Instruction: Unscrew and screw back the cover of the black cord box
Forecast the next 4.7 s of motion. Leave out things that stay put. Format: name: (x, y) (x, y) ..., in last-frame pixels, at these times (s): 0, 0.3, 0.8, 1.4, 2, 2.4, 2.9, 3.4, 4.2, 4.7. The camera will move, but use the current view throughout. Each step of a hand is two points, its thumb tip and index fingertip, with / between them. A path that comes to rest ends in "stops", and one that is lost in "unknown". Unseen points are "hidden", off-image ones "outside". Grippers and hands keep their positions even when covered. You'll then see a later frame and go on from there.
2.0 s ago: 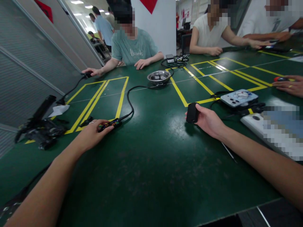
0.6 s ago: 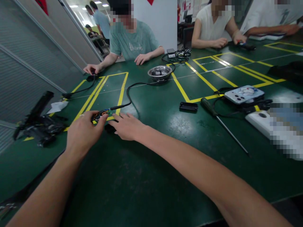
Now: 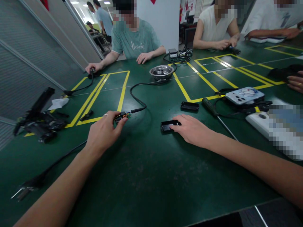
black box bottom shell: (170, 127) (172, 125) (169, 141) (169, 141) (166, 143) stops
black power cord with circuit board: (121, 117) (139, 123) (150, 128) (165, 139) stops
left hand: (126, 119)/(120, 114) (141, 126)/(137, 120) (150, 134)/(148, 126) (162, 150)/(163, 132) (159, 150)/(162, 137) (158, 150)/(162, 138) (157, 150)/(160, 137) (151, 144)/(150, 146) stops
right hand: (177, 129)/(170, 127) (180, 134)/(174, 131) (179, 136)/(173, 126) (181, 136)/(174, 132) (180, 138)/(177, 136) (179, 138)/(178, 137) (179, 139)/(178, 139) (179, 140)/(178, 139) (191, 116)/(189, 108) (194, 113)/(192, 102)

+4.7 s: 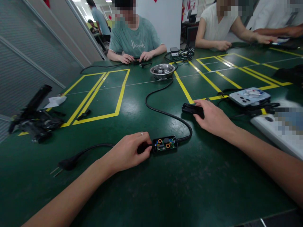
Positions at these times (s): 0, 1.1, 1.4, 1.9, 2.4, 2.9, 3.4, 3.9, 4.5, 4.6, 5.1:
black box top cover: (192, 110) (184, 128) (181, 132) (172, 136) (162, 143) stops
long green-handled screwdriver: (208, 101) (208, 101) (208, 101) (208, 101) (208, 101) (208, 101) (222, 119) (216, 122) (236, 89) (233, 90) (230, 93)
left hand: (150, 148)/(149, 148) (150, 148)/(149, 147) (150, 148)/(150, 147) (150, 149)/(151, 149) (150, 148)/(149, 149) (149, 148)/(150, 148) (159, 152)/(162, 130) (163, 153)/(171, 135) (163, 152)/(169, 137) (162, 152)/(170, 138) (161, 154)/(173, 146)
right hand: (196, 115)/(194, 102) (187, 133)/(179, 113) (183, 141)/(174, 115) (178, 147)/(168, 124) (172, 150)/(164, 139) (187, 123)/(184, 117) (207, 110)/(217, 107) (202, 111)/(210, 113) (227, 85)/(240, 78) (224, 87)/(235, 80) (220, 89)/(229, 83)

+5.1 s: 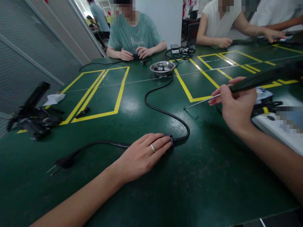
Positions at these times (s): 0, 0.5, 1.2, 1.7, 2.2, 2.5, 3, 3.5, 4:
long green-handled screwdriver: (232, 90) (226, 97) (224, 99) (222, 100) (222, 101) (218, 100) (217, 100) (217, 101) (223, 102)
small black screw: (185, 109) (172, 130) (171, 134) stops
left hand: (160, 153)/(172, 144) (161, 151)/(173, 142) (161, 151)/(172, 143) (161, 150)/(172, 142) (164, 150)/(167, 137) (163, 150)/(165, 137) (163, 150)/(168, 137) stops
right hand: (222, 87)/(231, 81) (224, 88)/(228, 88) (221, 90)/(224, 91) (217, 93)/(221, 92) (218, 93)/(221, 93) (214, 92)/(215, 97) (219, 96)/(216, 92) (222, 95)/(218, 90) (216, 94)/(219, 98)

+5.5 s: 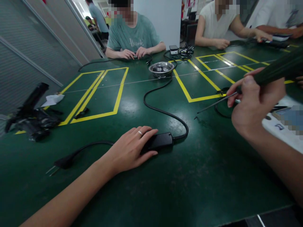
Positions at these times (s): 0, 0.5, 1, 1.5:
black box top cover: (160, 139) (161, 138) (166, 135) (168, 135)
black box bottom shell: (160, 146) (162, 145) (167, 141) (169, 141)
black power cord with circuit board: (160, 142) (161, 140) (166, 137) (168, 137)
long green-handled screwdriver: (241, 91) (237, 93) (223, 99) (206, 107)
small black screw: (169, 134) (171, 132) (175, 129) (177, 129)
small black screw: (196, 118) (195, 119) (169, 132) (157, 138)
left hand: (155, 151)/(158, 131) (155, 150)/(156, 134) (154, 144)/(159, 133) (156, 146)/(160, 135)
right hand: (245, 80)/(248, 77) (242, 81)/(243, 79) (231, 88)/(225, 88) (213, 97)/(207, 101)

